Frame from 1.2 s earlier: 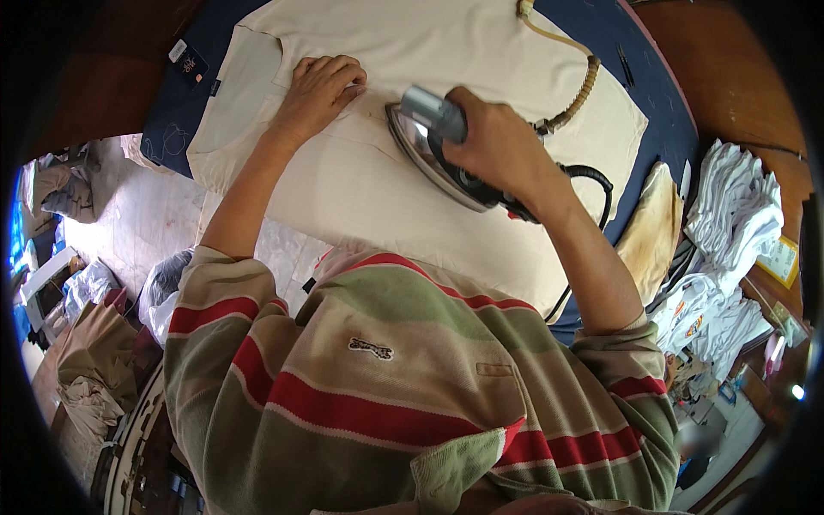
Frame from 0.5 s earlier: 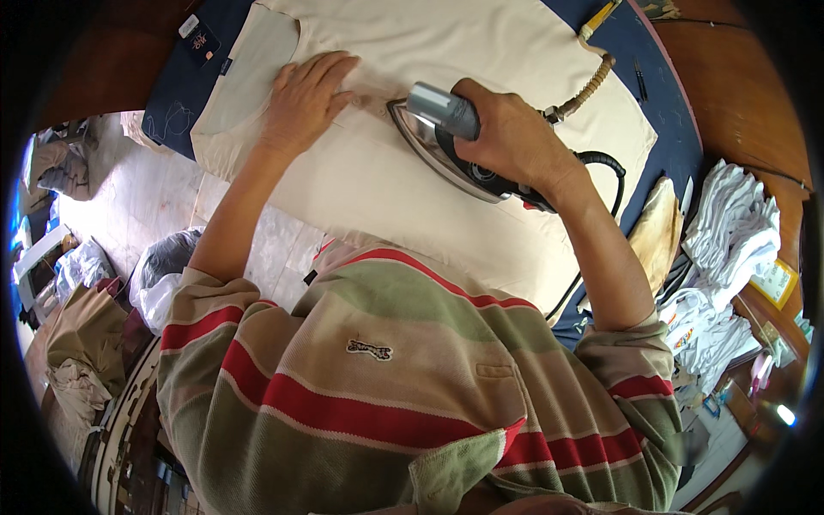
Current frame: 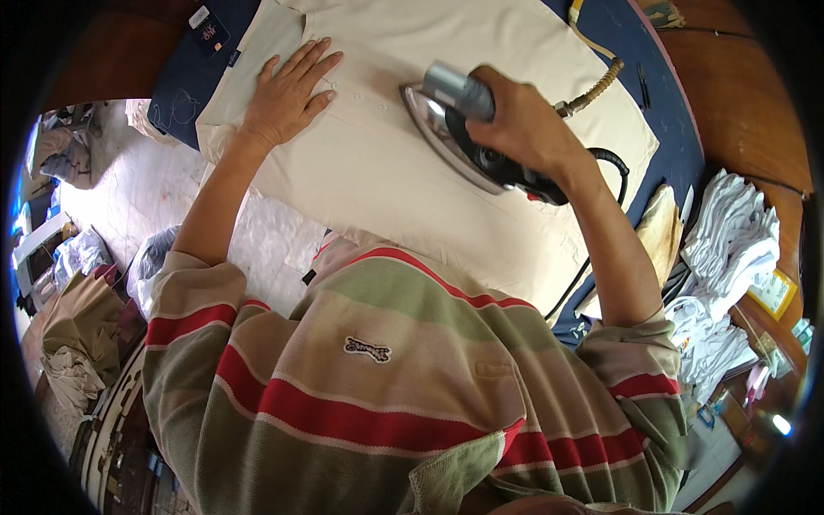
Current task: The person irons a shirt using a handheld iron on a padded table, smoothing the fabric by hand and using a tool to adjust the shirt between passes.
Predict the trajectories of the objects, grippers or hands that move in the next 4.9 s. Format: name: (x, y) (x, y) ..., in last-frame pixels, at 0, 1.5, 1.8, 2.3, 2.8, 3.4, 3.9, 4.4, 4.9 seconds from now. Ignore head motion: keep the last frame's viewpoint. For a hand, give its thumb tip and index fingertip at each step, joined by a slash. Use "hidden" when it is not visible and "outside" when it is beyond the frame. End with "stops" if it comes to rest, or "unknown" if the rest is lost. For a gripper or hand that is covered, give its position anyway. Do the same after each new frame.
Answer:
black and silver steam iron with grey handle: (474, 139) (471, 134) (466, 125) (443, 100) (465, 147) (513, 211) (582, 244) (570, 264) (562, 228)
left hand: (329, 90)/(336, 53) (353, 74)/(356, 57) (360, 68)/(352, 63) (336, 58)/(346, 28) (324, 55)/(341, 27) (351, 75)/(361, 37) (419, 103)/(439, 66) (536, 168)/(533, 163) (391, 67)/(394, 39)
right hand: (474, 123)/(472, 93) (468, 118)/(471, 84) (453, 101)/(468, 80) (404, 68)/(429, 48) (441, 133)/(466, 110) (506, 202)/(525, 183) (596, 223)/(604, 218) (577, 249)/(587, 243) (566, 200)/(578, 197)

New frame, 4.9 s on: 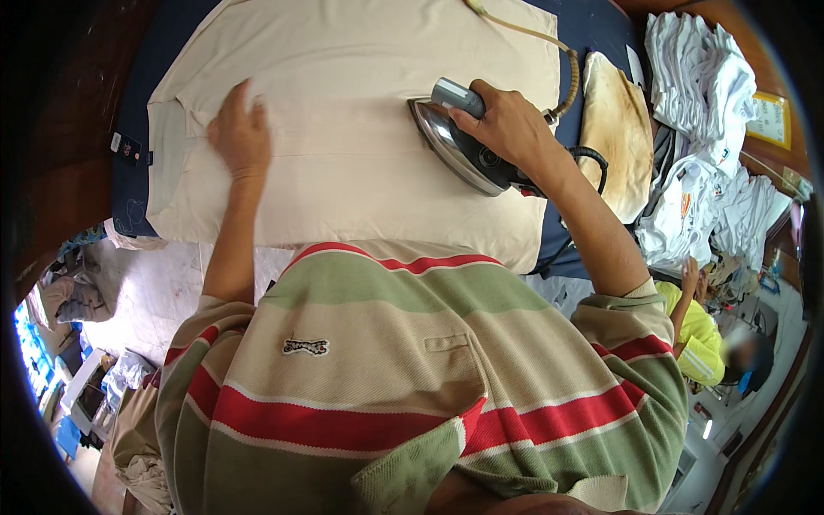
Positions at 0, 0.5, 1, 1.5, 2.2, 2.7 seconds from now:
black and silver steam iron with grey handle: (474, 142) (471, 143) (360, 104) (310, 73) (255, 54) (184, 125)
left hand: (259, 100)/(247, 79) (213, 126)/(199, 104) (183, 135)/(160, 130) (192, 174)/(182, 167) (191, 158)/(183, 149) (333, 135)/(332, 129)
right hand: (455, 112)/(476, 104) (453, 122)/(470, 105) (337, 84)/(344, 56) (292, 56)/(280, 33) (235, 45)/(219, 34) (173, 121)/(147, 134)

